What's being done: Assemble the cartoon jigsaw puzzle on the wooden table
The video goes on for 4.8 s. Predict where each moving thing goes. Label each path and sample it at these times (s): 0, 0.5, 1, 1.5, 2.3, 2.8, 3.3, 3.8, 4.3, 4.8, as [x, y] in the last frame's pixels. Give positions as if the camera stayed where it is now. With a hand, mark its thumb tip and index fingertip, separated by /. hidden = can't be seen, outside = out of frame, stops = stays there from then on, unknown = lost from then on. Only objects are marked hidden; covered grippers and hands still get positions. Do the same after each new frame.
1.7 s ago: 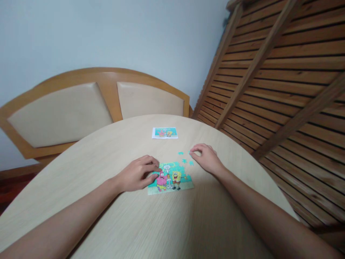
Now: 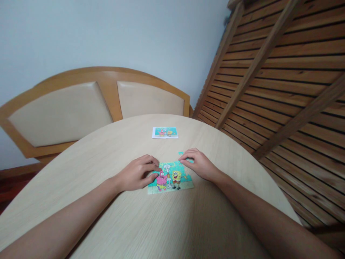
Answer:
cartoon jigsaw puzzle: [170, 178] [170, 178] [170, 178] [170, 178] [162, 185] [162, 184] [162, 184] [163, 184] [165, 184] [166, 184]
teal puzzle piece: hidden hidden [148, 158] [148, 159] [163, 167] [174, 166] [173, 167] [172, 169] hidden hidden
left hand: [157, 175]/[162, 172] [157, 174]/[162, 172] [143, 159]/[151, 154] [147, 160]/[150, 155] [163, 168]/[163, 165] [166, 176]/[168, 171] [165, 184]/[171, 179] [166, 186]/[171, 179] [165, 189]/[173, 179] [163, 191]/[174, 178]
right hand: [180, 161]/[179, 162] [196, 150]/[193, 150] [194, 157]/[193, 156] [187, 159]/[188, 156] [168, 180]/[166, 171] [175, 164]/[174, 163] [175, 165]/[173, 166] [175, 169]/[172, 169] [193, 161]/[192, 161] [188, 164]/[187, 162]

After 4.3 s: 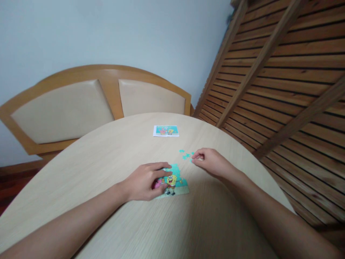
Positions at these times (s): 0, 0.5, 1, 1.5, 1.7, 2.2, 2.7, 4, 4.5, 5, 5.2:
teal puzzle piece: [182, 151] [182, 151] [182, 151] [182, 151] [182, 151] [182, 151] [182, 151] [186, 150] [191, 149] stops
teal puzzle piece: [192, 160] [188, 161] [187, 163] [186, 165] [186, 165] [183, 166] [181, 166] hidden hidden hidden hidden
teal puzzle piece: [193, 154] hidden hidden hidden hidden hidden hidden hidden [194, 153] [189, 164] [184, 163]
left hand: [166, 186]/[174, 176] [164, 188]/[175, 176] [163, 187]/[174, 175] [163, 188]/[174, 175] [163, 187]/[174, 175] [163, 187]/[174, 175] [163, 187]/[174, 175] [164, 184]/[174, 175] [163, 178]/[173, 171] stops
right hand: [194, 159]/[193, 160] [189, 162]/[188, 160] [186, 165]/[186, 162] [188, 161]/[188, 163] [190, 165]/[186, 163] [185, 167]/[184, 165] [182, 167]/[181, 164] [193, 153]/[185, 149] [195, 155]/[193, 153] [191, 165]/[189, 163] [186, 164]/[182, 163]

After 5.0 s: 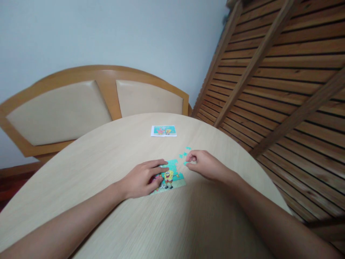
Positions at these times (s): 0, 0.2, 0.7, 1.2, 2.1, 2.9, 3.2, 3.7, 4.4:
teal puzzle piece: [189, 148] [189, 148] [189, 148] [189, 148] [189, 148] [190, 150] [191, 153] [190, 155] [191, 157]
teal puzzle piece: [186, 163] [182, 163] [178, 163] [178, 164] [177, 166] hidden hidden hidden hidden
right hand: [189, 164]/[187, 162] [184, 163]/[180, 162] [178, 164]/[177, 163] [179, 165]/[177, 163] [178, 169]/[175, 171] [191, 152]/[188, 150] [191, 154]/[191, 154] [191, 156]/[188, 153] [186, 161]/[185, 158]

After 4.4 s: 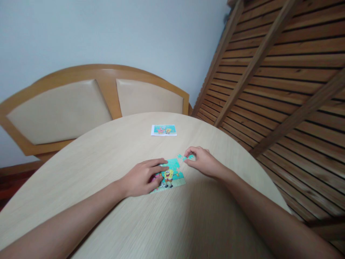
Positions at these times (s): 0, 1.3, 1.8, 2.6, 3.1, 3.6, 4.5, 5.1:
cartoon jigsaw puzzle: [163, 175] [163, 175] [166, 178] [168, 180] [168, 180] [186, 171] [181, 171] [181, 172]
teal puzzle piece: [185, 158] [179, 167] hidden hidden hidden hidden hidden hidden
teal puzzle piece: hidden hidden hidden hidden hidden [155, 159] [162, 166] [161, 164]
left hand: [161, 178]/[171, 171] [161, 179]/[170, 170] [159, 186]/[172, 177] [161, 177]/[172, 162] [160, 168]/[167, 159] [152, 161]/[158, 155] [162, 168]/[164, 166] [161, 165]/[161, 164]
right hand: [186, 160]/[185, 158] [179, 167]/[179, 169] [186, 156]/[185, 156] [177, 174]/[171, 159] [179, 173]/[173, 159] [186, 166]/[179, 156] [174, 176]/[170, 160] [173, 177]/[169, 160]

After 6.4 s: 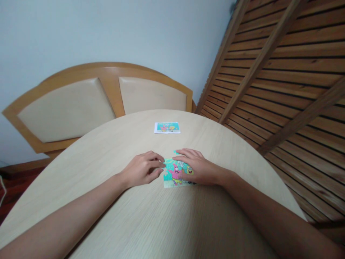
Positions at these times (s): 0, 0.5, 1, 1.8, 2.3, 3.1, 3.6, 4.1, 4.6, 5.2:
cartoon jigsaw puzzle: [184, 173] [185, 172] [190, 175] [191, 175] [189, 170] [186, 168] [183, 169] stops
teal puzzle piece: [175, 152] [179, 150] [174, 153] [167, 158] [162, 162] [165, 162] [164, 165] [166, 165] [166, 165] hidden
left hand: [162, 170]/[167, 169] [163, 170]/[167, 169] [164, 173]/[175, 162] [160, 172]/[173, 156] [161, 161]/[163, 162] [164, 161]/[165, 164] [165, 162]/[165, 165] [166, 164]/[167, 164] [166, 166]/[168, 166] [166, 176]/[167, 171]
right hand: [177, 178]/[172, 160] [181, 163]/[178, 154] [182, 161]/[175, 154] [179, 168]/[170, 156] [179, 178]/[173, 161] [176, 173]/[171, 161] [176, 178]/[169, 163] [175, 180]/[168, 162] [175, 179]/[168, 163] [176, 172]/[170, 163]

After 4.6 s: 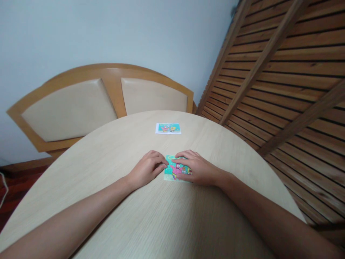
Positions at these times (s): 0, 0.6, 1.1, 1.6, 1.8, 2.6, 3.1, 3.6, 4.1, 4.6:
cartoon jigsaw puzzle: [184, 168] [184, 167] [183, 168] [183, 167] [183, 167] [186, 166] [203, 141] [198, 136] stops
left hand: [167, 166]/[169, 166] [167, 175]/[168, 170] [167, 178]/[171, 170] [169, 180]/[173, 170] [169, 180]/[174, 170] [161, 157]/[162, 154] [163, 160]/[164, 153] [164, 164]/[165, 150] stops
right hand: [176, 178]/[170, 163] [177, 172]/[171, 162] [177, 171]/[174, 158] [182, 164]/[176, 160] [182, 164]/[177, 160] [179, 184]/[170, 175] [184, 156]/[192, 143] [179, 159]/[180, 142] [175, 163]/[175, 147] [184, 150]/[187, 138]

